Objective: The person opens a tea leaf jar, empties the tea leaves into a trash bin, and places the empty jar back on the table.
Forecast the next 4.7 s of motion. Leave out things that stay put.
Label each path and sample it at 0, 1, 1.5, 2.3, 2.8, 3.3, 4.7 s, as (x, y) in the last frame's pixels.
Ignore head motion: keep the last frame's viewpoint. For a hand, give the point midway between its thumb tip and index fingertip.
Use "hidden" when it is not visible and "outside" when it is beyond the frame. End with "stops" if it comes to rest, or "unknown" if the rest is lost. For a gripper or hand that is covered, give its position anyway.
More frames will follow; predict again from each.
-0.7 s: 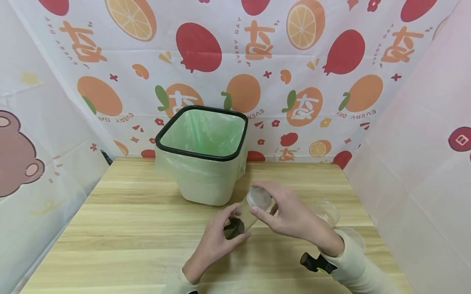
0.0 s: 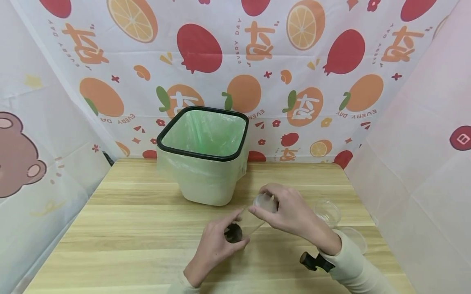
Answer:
tall clear plastic jar: (248, 220) (242, 223) (244, 225) (243, 227) (241, 227) (239, 226) (233, 227)
small translucent jar lid: (265, 203) (254, 207) (258, 209) (261, 217) (264, 213) (280, 193) (300, 187)
dark tea leaves: (233, 234) (231, 236) (229, 235) (228, 238) (227, 238) (223, 238) (218, 241)
left hand: (234, 227) (230, 231) (231, 233) (230, 235) (229, 235) (224, 234) (219, 236)
right hand: (242, 205) (238, 209) (239, 209) (240, 224) (257, 221) (264, 200) (285, 188)

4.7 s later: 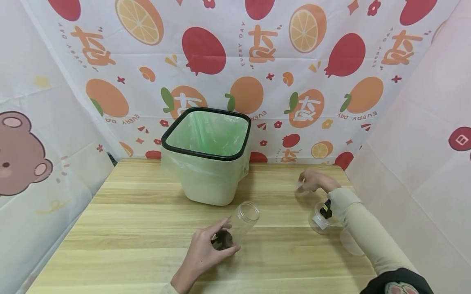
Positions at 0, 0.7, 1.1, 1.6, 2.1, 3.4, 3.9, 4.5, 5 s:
tall clear plastic jar: (235, 226) (235, 225) (232, 222) (224, 216) (221, 207) (185, 166) (182, 156) (179, 154) (175, 151)
dark tea leaves: (222, 239) (222, 238) (219, 236) (214, 231) (209, 223) (169, 186) (159, 175) (156, 169) (154, 163)
left hand: (222, 234) (222, 233) (219, 232) (212, 227) (207, 218) (168, 176) (163, 164) (154, 160) (147, 153)
right hand: (287, 188) (290, 197) (290, 188) (291, 171) (281, 163) (267, 192) (267, 197) stops

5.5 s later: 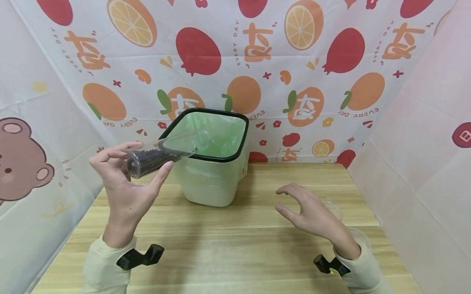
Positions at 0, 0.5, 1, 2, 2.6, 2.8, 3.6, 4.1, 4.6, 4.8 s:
tall clear plastic jar: (165, 154) (167, 150) (168, 146) (171, 140) (175, 138) (175, 137) (180, 134) (185, 134) (189, 135) (191, 134)
dark tea leaves: (152, 160) (176, 149) (188, 146) (191, 145) (192, 145) (193, 145) (195, 146) (199, 147) (203, 148) (204, 148)
left hand: (133, 161) (136, 156) (138, 149) (145, 137) (150, 131) (152, 129) (159, 127) (165, 127) (170, 128) (172, 129)
right hand: (264, 202) (263, 203) (262, 203) (258, 199) (258, 199) (258, 199) (254, 186) (228, 156) (198, 146) (192, 143)

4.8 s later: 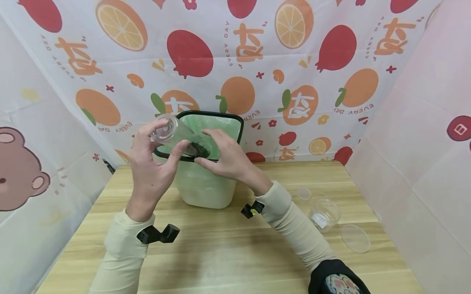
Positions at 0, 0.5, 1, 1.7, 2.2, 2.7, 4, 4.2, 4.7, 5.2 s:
tall clear plastic jar: (183, 136) (186, 137) (186, 137) (188, 138) (189, 138) (190, 139) (211, 127) (209, 127) (207, 130) (198, 144)
left hand: (163, 132) (166, 131) (158, 134) (140, 155) (137, 164) (135, 167) (133, 171) (133, 171) (139, 172) (143, 167)
right hand: (185, 146) (182, 146) (182, 146) (182, 146) (183, 146) (183, 145) (189, 142) (190, 142) (192, 135) (195, 136)

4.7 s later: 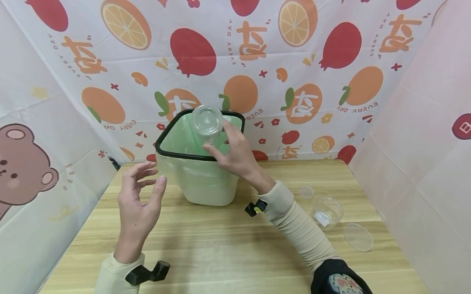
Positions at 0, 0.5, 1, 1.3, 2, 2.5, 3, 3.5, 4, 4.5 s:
tall clear plastic jar: (210, 129) (201, 143) (199, 159) (201, 164) (203, 178) (196, 180) (198, 186) (212, 195) (225, 200) (245, 199)
left hand: (143, 171) (147, 166) (160, 158) (171, 166) (182, 178) (182, 184) (188, 195) (203, 203) (216, 207) (235, 204)
right hand: (195, 134) (198, 134) (195, 143) (195, 147) (199, 154) (230, 145) (241, 156) (240, 176) (233, 193) (244, 197)

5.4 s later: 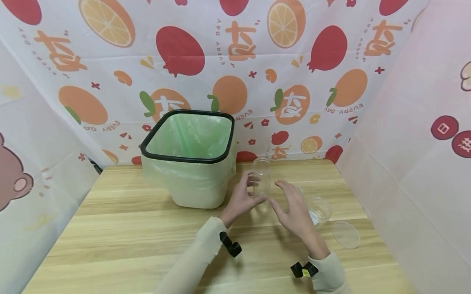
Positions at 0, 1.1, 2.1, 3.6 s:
tall clear plastic jar: (261, 183) (277, 169) (281, 170) (284, 171)
left hand: (250, 185) (267, 170) (269, 173) (268, 165)
right hand: (261, 192) (282, 186) (291, 186) (294, 164)

